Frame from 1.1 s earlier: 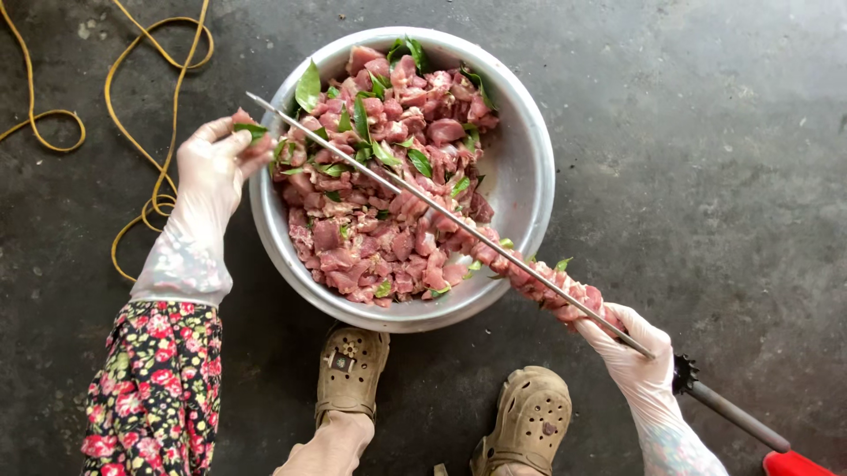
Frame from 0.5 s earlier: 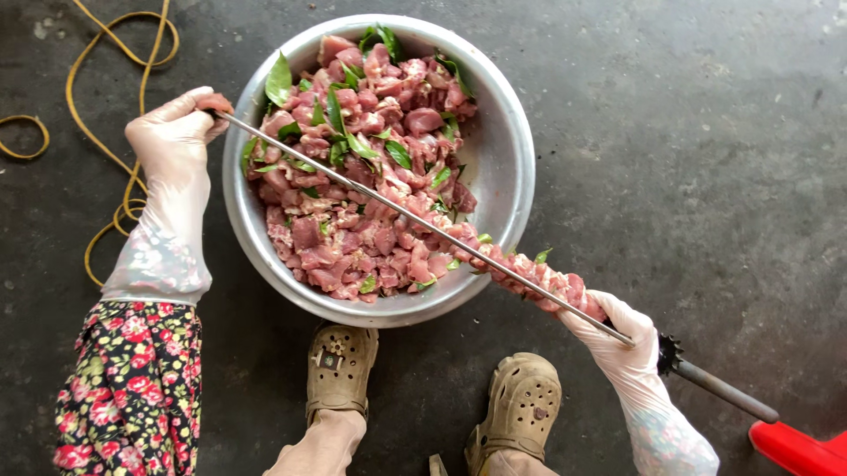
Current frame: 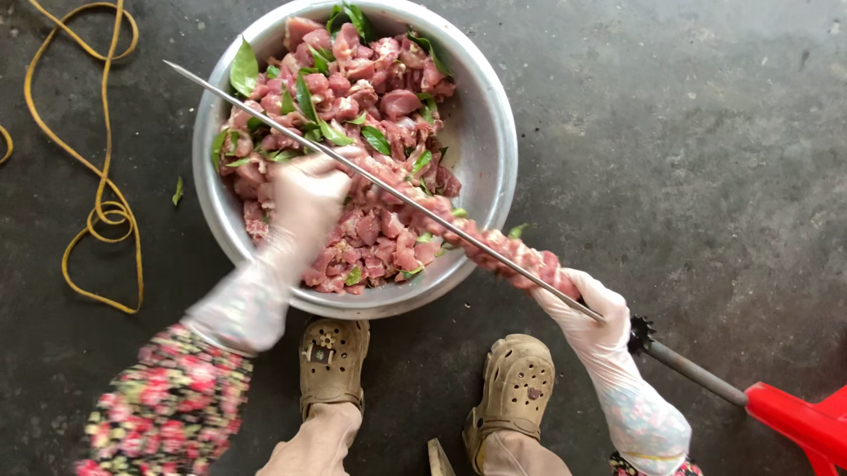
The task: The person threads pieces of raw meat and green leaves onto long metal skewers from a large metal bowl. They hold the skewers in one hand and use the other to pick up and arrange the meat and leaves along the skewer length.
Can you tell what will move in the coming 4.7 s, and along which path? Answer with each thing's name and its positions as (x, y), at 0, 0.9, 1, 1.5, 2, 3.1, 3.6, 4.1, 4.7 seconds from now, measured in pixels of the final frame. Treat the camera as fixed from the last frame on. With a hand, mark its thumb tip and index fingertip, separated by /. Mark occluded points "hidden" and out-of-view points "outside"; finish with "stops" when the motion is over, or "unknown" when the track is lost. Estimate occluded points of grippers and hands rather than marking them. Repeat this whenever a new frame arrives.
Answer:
long two-pronged metal skewer with meat: (447, 229) (457, 224) (457, 228) (452, 242) (462, 208) (463, 207) (457, 227) stops
raw meat piece: hidden (319, 197) (252, 160) (166, 102) (366, 142) hidden hidden hidden hidden
raw meat piece with green leaf: hidden hidden hidden hidden hidden hidden (248, 157) (179, 94) (312, 130)
left hand: (325, 168)/(341, 144) (311, 196)/(324, 189) (247, 171)/(264, 154) (169, 115)/(164, 92) (345, 161)/(362, 138) (339, 176)/(342, 175) (249, 170)/(250, 154) (179, 107)/(179, 85) (303, 146)/(322, 125)
right hand: (541, 290)/(556, 280) (551, 295)/(558, 283) (549, 293)/(558, 282) (543, 293)/(556, 280) (556, 294)/(561, 279) (559, 294)/(564, 282) (555, 301)/(559, 284) (553, 299)/(562, 283) (547, 297)/(560, 285)

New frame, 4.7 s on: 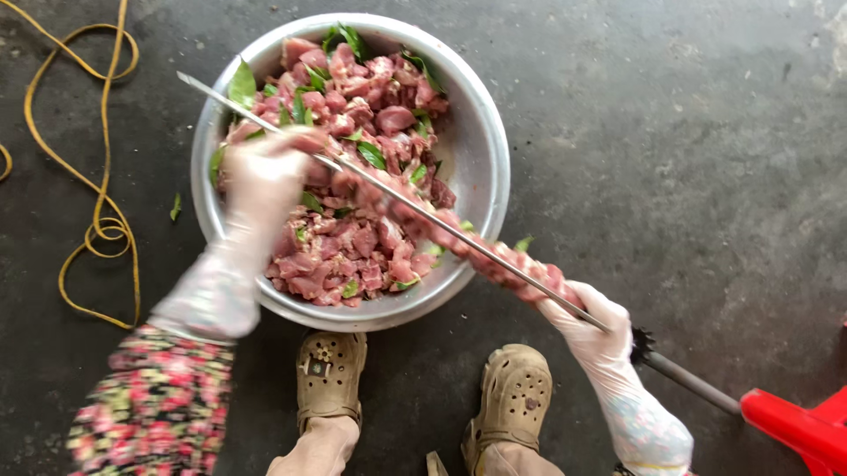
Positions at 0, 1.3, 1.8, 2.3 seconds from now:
long two-pronged metal skewer with meat: (458, 238) (461, 222) (461, 252) (462, 259)
raw meat piece with green leaf: hidden (343, 236) (181, 139) (171, 125)
left hand: (301, 157)/(319, 137) (345, 245)/(351, 233) (182, 140)/(187, 131) (170, 135)/(177, 114)

